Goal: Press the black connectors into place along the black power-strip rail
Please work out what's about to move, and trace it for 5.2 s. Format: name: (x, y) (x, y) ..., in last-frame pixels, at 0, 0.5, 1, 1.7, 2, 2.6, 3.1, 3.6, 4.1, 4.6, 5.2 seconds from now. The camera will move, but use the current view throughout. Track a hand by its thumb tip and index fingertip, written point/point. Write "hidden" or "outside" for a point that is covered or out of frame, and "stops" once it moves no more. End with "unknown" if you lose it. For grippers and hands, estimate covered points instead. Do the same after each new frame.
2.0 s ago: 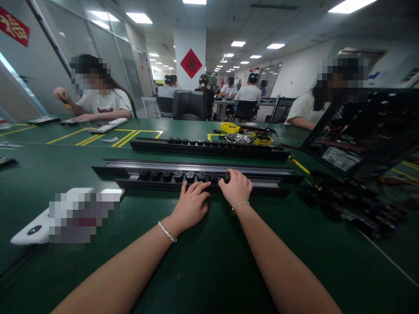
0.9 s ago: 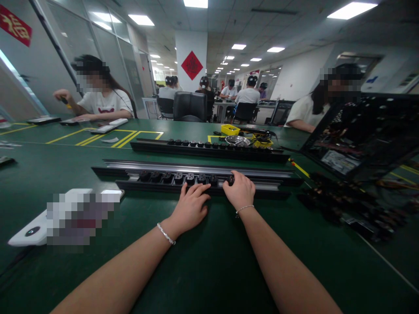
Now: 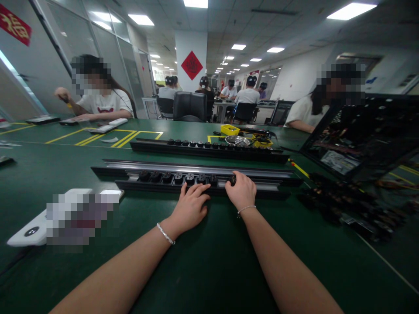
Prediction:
black round socket connector: (233, 180) (237, 180) (238, 181) (241, 181) (242, 180) (243, 180) (245, 181) (247, 180) (248, 181) (253, 181) (252, 182)
right hand: (231, 182)/(233, 172) (233, 182)/(237, 173) (234, 182)/(237, 175) (238, 182)/(239, 173) (238, 182)/(242, 172) (240, 183)/(244, 173) (242, 183)/(244, 173) (244, 183)/(246, 173) (245, 183)/(250, 172) (247, 183)/(254, 171) (249, 183)/(253, 172)

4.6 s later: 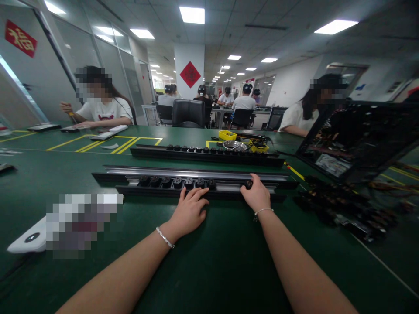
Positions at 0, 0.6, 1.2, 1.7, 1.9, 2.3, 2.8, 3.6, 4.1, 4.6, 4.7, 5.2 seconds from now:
black round socket connector: (249, 184) (248, 185) (250, 184) (253, 185) (254, 184) (256, 185) (260, 186) (265, 186) (269, 186) (271, 186) (272, 186) (277, 186)
right hand: (244, 186)/(250, 175) (245, 187)/(249, 175) (247, 187)/(250, 176) (249, 187)/(252, 179) (251, 187)/(253, 178) (254, 187)/(255, 179) (256, 187)/(259, 180) (259, 187)/(267, 180) (263, 187)/(268, 181) (265, 187)/(270, 181) (265, 187)/(270, 181) (269, 188)/(272, 182)

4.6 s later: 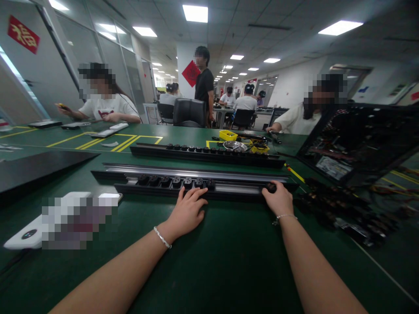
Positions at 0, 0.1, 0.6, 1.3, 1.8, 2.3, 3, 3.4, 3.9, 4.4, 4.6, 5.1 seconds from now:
black round socket connector: (272, 188) (272, 187) (277, 188) (284, 189) (290, 189) (299, 194) hidden hidden hidden hidden hidden hidden
right hand: (265, 189)/(270, 183) (265, 189)/(271, 183) (269, 189)/(272, 183) (276, 190)/(282, 183) (283, 191)/(288, 186) (292, 196)/(297, 191) (270, 186)/(272, 175) (208, 185)/(211, 180) (211, 185)/(213, 182) (213, 185)/(214, 182) stops

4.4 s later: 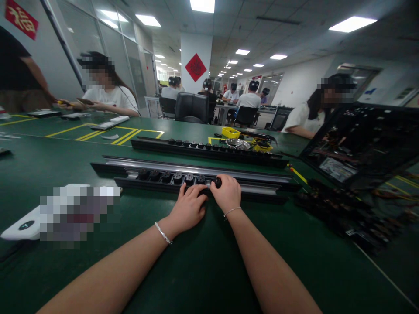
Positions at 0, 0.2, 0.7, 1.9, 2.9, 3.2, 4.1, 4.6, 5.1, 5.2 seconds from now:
black round socket connector: (218, 182) (219, 183) (220, 183) (223, 182) (233, 182) (235, 182) (237, 182) (239, 182) (242, 183) (244, 183)
right hand: (215, 183)/(216, 179) (216, 183)/(218, 179) (217, 183)/(218, 179) (221, 184)/(221, 179) (229, 185)/(232, 178) (230, 184)/(232, 178) (232, 183)/(236, 176) (236, 184)/(240, 177) (239, 184)/(242, 176) (240, 184)/(245, 177)

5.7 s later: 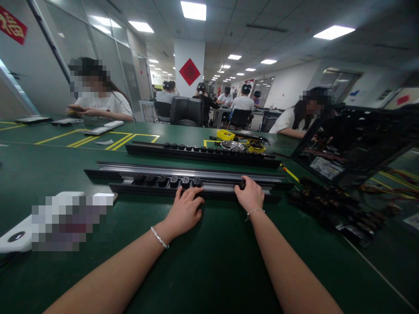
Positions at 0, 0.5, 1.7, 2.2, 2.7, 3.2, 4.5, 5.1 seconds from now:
black round socket connector: (242, 184) (243, 185) (250, 185) (254, 185) (256, 185) (260, 185) (267, 186) (270, 187)
right hand: (238, 186)/(242, 177) (240, 187)/(246, 177) (247, 187)/(250, 178) (252, 188)/(254, 179) (253, 188)/(257, 179) (257, 187)/(261, 181) (262, 188)/(268, 183) (264, 188)/(272, 183)

